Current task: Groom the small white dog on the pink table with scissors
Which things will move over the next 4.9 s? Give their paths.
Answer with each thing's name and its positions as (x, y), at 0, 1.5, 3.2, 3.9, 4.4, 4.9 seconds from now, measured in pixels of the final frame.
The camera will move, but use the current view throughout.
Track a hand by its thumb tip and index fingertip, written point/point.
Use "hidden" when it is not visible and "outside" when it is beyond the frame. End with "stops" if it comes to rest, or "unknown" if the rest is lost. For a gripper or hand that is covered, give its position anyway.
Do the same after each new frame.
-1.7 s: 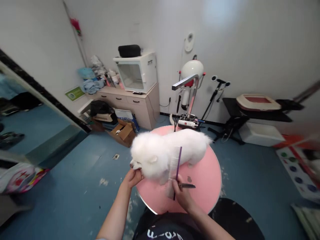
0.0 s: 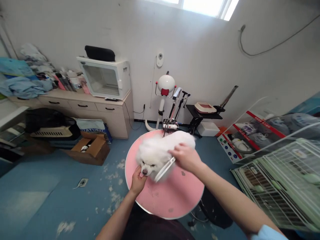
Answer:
silver grooming scissors: (166, 168) (152, 175) (158, 171) (162, 159) (154, 174) (155, 185)
purple-spined metal comb: (160, 151) (150, 158) (147, 149) (148, 160) (150, 158) (154, 159)
left hand: (150, 171)/(148, 166) (143, 167)/(142, 168) (140, 168)/(139, 171) unknown
right hand: (175, 153)/(171, 152) (165, 163)/(165, 168) (151, 162)/(157, 168) (153, 163)/(157, 173) (163, 162)/(164, 167) (169, 161)/(170, 165)

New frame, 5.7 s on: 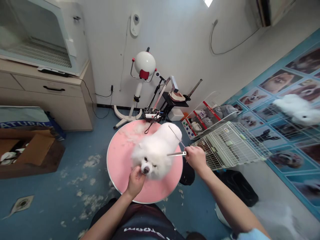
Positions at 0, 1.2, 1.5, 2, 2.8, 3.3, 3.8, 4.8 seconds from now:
silver grooming scissors: (178, 154) (175, 167) (163, 173) (174, 172) (174, 176) (165, 172) (165, 186) (142, 177)
purple-spined metal comb: (177, 137) (178, 150) (166, 154) (179, 155) (171, 152) (157, 153) (157, 160) hidden
small fluffy white dog: (157, 149) (160, 149) (160, 148) (160, 149) (160, 151) (158, 148) (158, 150) (164, 146)
left hand: (147, 170)/(145, 172) (145, 171)/(143, 173) (145, 170)/(142, 174) (145, 171)/(143, 173) (144, 172)/(143, 174) (143, 173)/(143, 174) (144, 172)/(144, 173) (148, 161)/(148, 161)
right hand: (183, 154)/(182, 157) (180, 165)/(178, 167) (177, 168)/(174, 170) (178, 170)/(175, 171) (180, 165)/(178, 168) (177, 159)/(177, 163) (175, 165)/(174, 167) (145, 177)/(142, 171)

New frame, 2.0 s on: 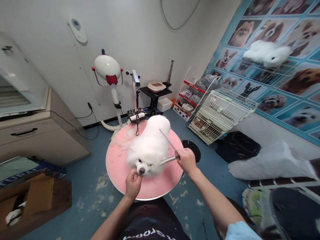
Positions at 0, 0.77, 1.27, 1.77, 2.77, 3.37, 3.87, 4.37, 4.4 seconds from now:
silver grooming scissors: (170, 159) (170, 163) (161, 163) (166, 175) (145, 176) (140, 199) (159, 184) (178, 160) (179, 158)
purple-spined metal comb: (169, 142) (160, 143) (150, 149) (152, 155) hidden hidden hidden (170, 158) (170, 158)
left hand: (142, 171)/(141, 173) (142, 172)/(142, 173) (143, 173)/(143, 173) (143, 172)/(144, 173) (141, 160)/(142, 160) (140, 159)/(142, 158) (138, 159)/(140, 159) (135, 162)/(134, 162) (135, 162)/(134, 161)
right hand: (173, 156)/(172, 158) (172, 151)/(172, 155) (168, 147)/(169, 151) (169, 153)/(169, 155) (148, 175)/(143, 171) (145, 183)/(139, 182) (161, 174)/(158, 175) unknown

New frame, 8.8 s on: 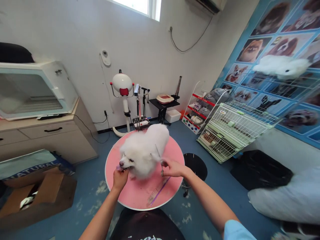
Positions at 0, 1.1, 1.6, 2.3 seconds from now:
silver grooming scissors: (161, 159) (160, 156) (160, 168) (154, 158)
left hand: (130, 167)/(129, 168) (129, 168)/(128, 165) (127, 170)/(127, 165) (126, 172)/(126, 169)
right hand: (166, 172)/(163, 167) (167, 168)/(163, 165) (166, 179)/(163, 176) (162, 171)/(158, 164)

